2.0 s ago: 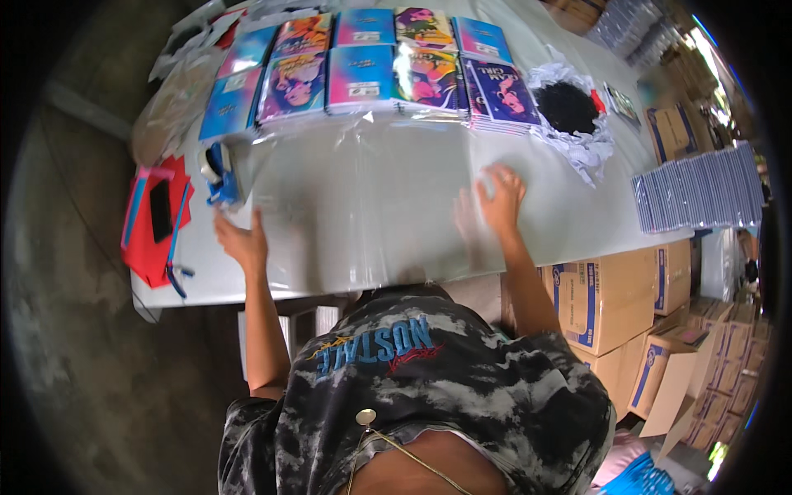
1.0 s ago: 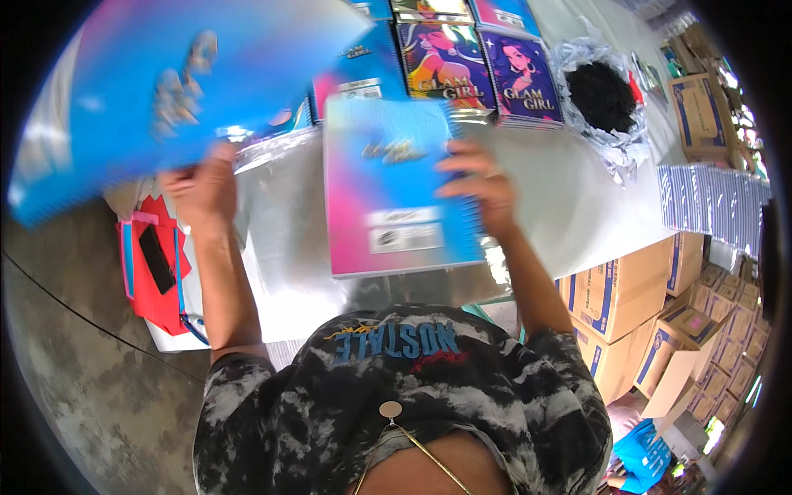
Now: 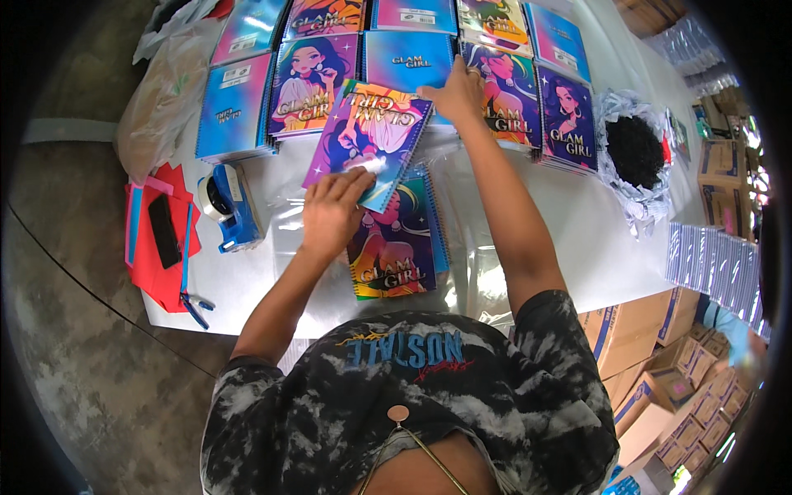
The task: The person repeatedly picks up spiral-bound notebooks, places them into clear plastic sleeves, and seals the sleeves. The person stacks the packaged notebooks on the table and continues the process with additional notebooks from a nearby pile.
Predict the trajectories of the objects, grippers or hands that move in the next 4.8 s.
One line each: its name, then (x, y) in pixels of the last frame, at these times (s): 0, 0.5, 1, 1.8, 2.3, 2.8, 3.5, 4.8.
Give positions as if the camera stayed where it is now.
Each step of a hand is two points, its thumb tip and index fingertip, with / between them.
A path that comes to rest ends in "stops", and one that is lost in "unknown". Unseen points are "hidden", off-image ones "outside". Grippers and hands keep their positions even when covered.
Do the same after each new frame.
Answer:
pink-violet Glam Girl notebook: (369, 142) (362, 87) (500, 149) (392, 233) (423, 219) (423, 219) hidden hidden
blue notebook with pink girl cover: (235, 108) (235, 108) (222, 114) (187, 119) (374, 236) stops
blue-pink gradient notebook: (408, 68) (408, 68) (408, 68) (408, 68) (406, 78) (425, 84) (401, 207) (401, 207)
red and yellow Glam Girl notebook: (249, 30) (249, 30) (249, 30) (246, 28) (245, 26) (226, 22) (362, 260) (362, 260)
cream Glam Girl notebook: (493, 21) (493, 21) (493, 21) (493, 21) (493, 21) (493, 21) (493, 9) (602, 169)
orange Glam Girl notebook: (327, 16) (327, 16) (327, 16) (327, 16) (327, 16) (327, 16) (327, 16) (301, 23)
left hand: (352, 204)/(370, 174) (366, 198)/(362, 164) (260, 97)/(228, 101) (226, 165)/(219, 148) (282, 57)/(272, 31) (199, 29)/(205, 31) (345, 56)/(338, 52) (366, 35)/(356, 24)
right hand: (414, 89)/(458, 67) (387, 80)/(404, 69) (570, 171)/(575, 120) (431, 224)/(434, 209) (428, 79)/(466, 62) (472, 118)/(469, 109) (454, 19)/(460, 12) (609, 230)/(619, 212)

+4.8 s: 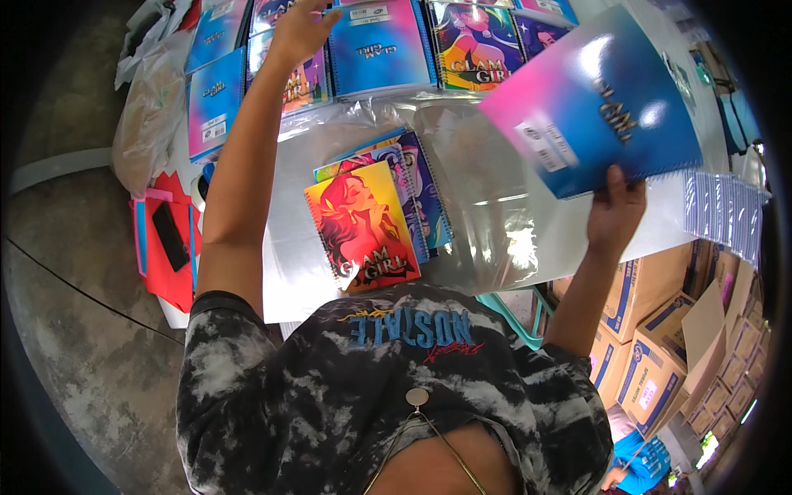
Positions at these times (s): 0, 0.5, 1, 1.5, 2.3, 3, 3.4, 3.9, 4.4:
cream Glam Girl notebook: (594, 105) (369, 218) (371, 219) (371, 219) hidden hidden hidden hidden hidden
orange Glam Girl notebook: (275, 12) outside outside (206, 151) (360, 217) stops
blue-pink gradient notebook: (547, 9) (547, 9) outside outside (378, 206) (482, 178) (594, 187) (495, 176) (376, 205)
navy Glam Girl notebook with blue back: outside outside outside outside outside outside outside (365, 250) (365, 250)
left hand: (335, 11)/(324, 3) outside outside (133, 173)/(148, 142) (358, 208)/(318, 193) outside outside (387, 205)/(344, 179) (351, 223)/(319, 203)
right hand: (610, 169)/(620, 150) (428, 180)/(405, 170) outside outside (412, 210)/(422, 194) (502, 208)/(514, 196) (601, 238)/(616, 227) (529, 226)/(540, 198) (406, 178)/(442, 165)

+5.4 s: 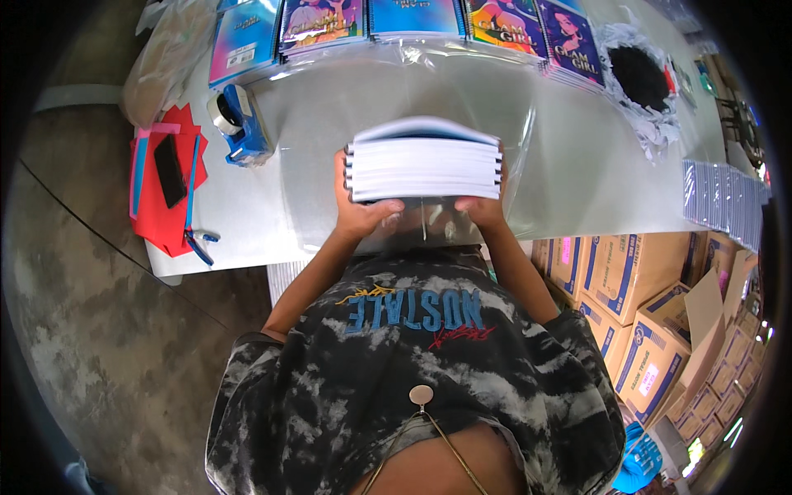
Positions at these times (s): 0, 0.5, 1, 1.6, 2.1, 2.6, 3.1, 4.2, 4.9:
bundle of spiral notebooks: (423, 161) (406, 138) (407, 132) (407, 132) (407, 132) (407, 132) (407, 132) (407, 135) (415, 134)
left hand: (399, 213)/(367, 150) (398, 185)/(379, 165) (396, 145)/(376, 168) (304, 139)/(285, 133) (281, 125)/(285, 127) (315, 152)/(318, 155) (325, 151)/(320, 165) (364, 104)/(344, 58) (412, 130)/(404, 94)
right hand: (454, 213)/(478, 137) (434, 172)/(454, 146) (433, 140)/(450, 164) (510, 139)/(514, 141) (527, 139)/(527, 146) (533, 137)/(535, 134) (520, 139)/(537, 123) (393, 149)/(404, 153) (414, 145)/(416, 147)

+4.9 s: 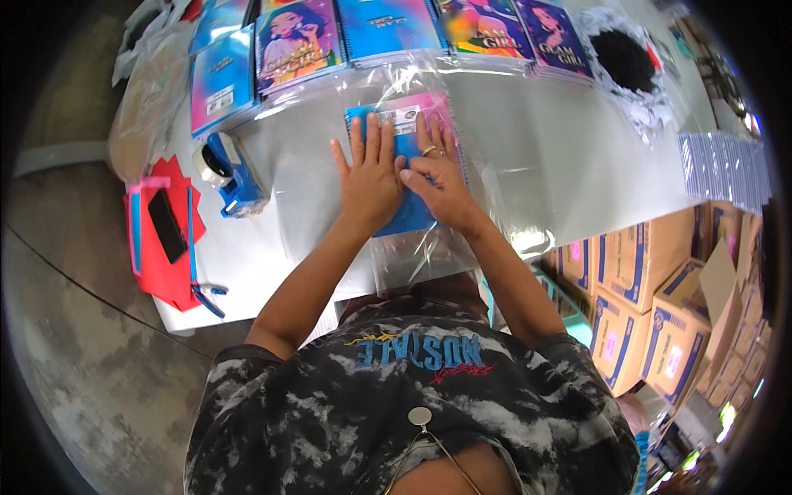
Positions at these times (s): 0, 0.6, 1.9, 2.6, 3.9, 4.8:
bundle of spiral notebooks: (403, 165) (398, 161) (389, 156) (375, 160) (377, 157) (370, 161)
clear plastic sleeve: (403, 177) (400, 178) (393, 167) (375, 165) stops
left hand: (401, 160)/(386, 124) (237, 199)/(213, 204) (351, 147)/(345, 146) (413, 185)/(354, 145) (218, 197)/(223, 202) (382, 189)/(386, 212)
right hand: (403, 178)/(407, 178) (397, 188)/(401, 189) (416, 137)/(432, 116) (416, 146)/(429, 98) (400, 177)/(399, 183) (390, 196)/(359, 123)

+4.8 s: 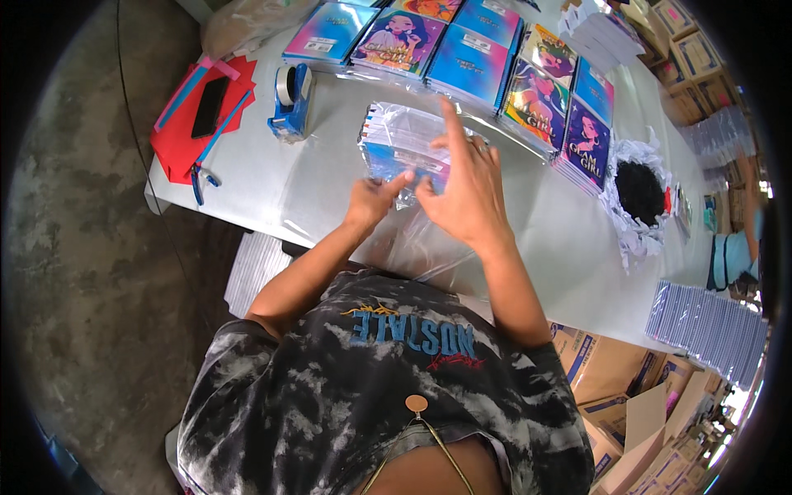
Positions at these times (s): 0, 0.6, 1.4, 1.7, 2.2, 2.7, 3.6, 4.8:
bundle of spiral notebooks: (415, 148) (414, 132) (410, 126) (419, 121) (418, 132) (407, 129) (407, 135) (604, 285)
clear plastic sleeve: (415, 152) (414, 138) (410, 126) (419, 121) (418, 132) (407, 129) (407, 137) (604, 285)
left hand: (405, 180)/(395, 200) (390, 137)/(377, 108) (369, 129)/(365, 107) (427, 145)/(424, 109) (413, 112)/(421, 101) (275, 109)/(264, 101) (410, 161)/(398, 191) (380, 201)/(380, 164)
right hand: (421, 171)/(438, 106) (438, 159)/(479, 100) (443, 106)/(472, 95) (429, 135)/(462, 106) (426, 139)/(448, 113) (417, 154)/(417, 160) (428, 154)/(421, 142) (592, 322)/(618, 309)

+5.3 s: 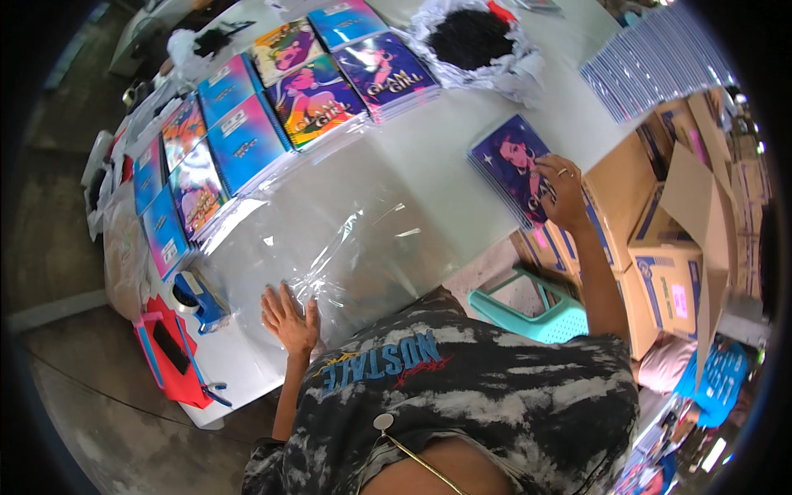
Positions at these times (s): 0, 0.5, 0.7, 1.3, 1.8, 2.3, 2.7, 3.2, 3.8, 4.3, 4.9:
dark purple Glam Girl notebook: (385, 72) (378, 65) (385, 68) (303, 227) (286, 233) (286, 233) hidden hidden hidden hidden hidden
rainbow and purple Glam Girl notebook: (314, 101) (306, 101) (315, 107) (268, 266) (292, 271) stops
blue-pink gradient notebook: (249, 142) (249, 142) (249, 142) (249, 142) (245, 146) (235, 125) (308, 249) (324, 225) stops
pink-violet Glam Girl notebook: (198, 189) (198, 189) (198, 189) (198, 189) (201, 190) (214, 184) (144, 235) (297, 267) stops
blue notebook with pink girl cover: (165, 231) (165, 231) (165, 231) (165, 231) (165, 231) (165, 231) (164, 234) (164, 237) (209, 268) (287, 269) (287, 269)
red and yellow Glam Girl notebook: (148, 174) (148, 174) (148, 174) (148, 174) (148, 174) (148, 174) (148, 174) (148, 174) (148, 174) (148, 178) (171, 206)
left hand: (309, 301)/(279, 285) (331, 128)/(314, 102) (308, 132)/(305, 130) (295, 315)/(285, 301) (206, 186)/(181, 201) (211, 180)/(180, 203) (116, 249)/(124, 248) (177, 227)/(151, 239) (223, 240)/(227, 230) (156, 168)/(141, 169) (168, 239)/(162, 227)
right hand: (547, 188)/(534, 168) (361, 95)/(379, 64) (377, 105)/(388, 69) (343, 235)/(330, 209) (244, 135)/(250, 115) (221, 129)/(223, 110) (330, 233)/(332, 221) (333, 240)/(334, 214) (318, 191)/(315, 165) (214, 105)/(221, 85) (220, 126)/(232, 87)

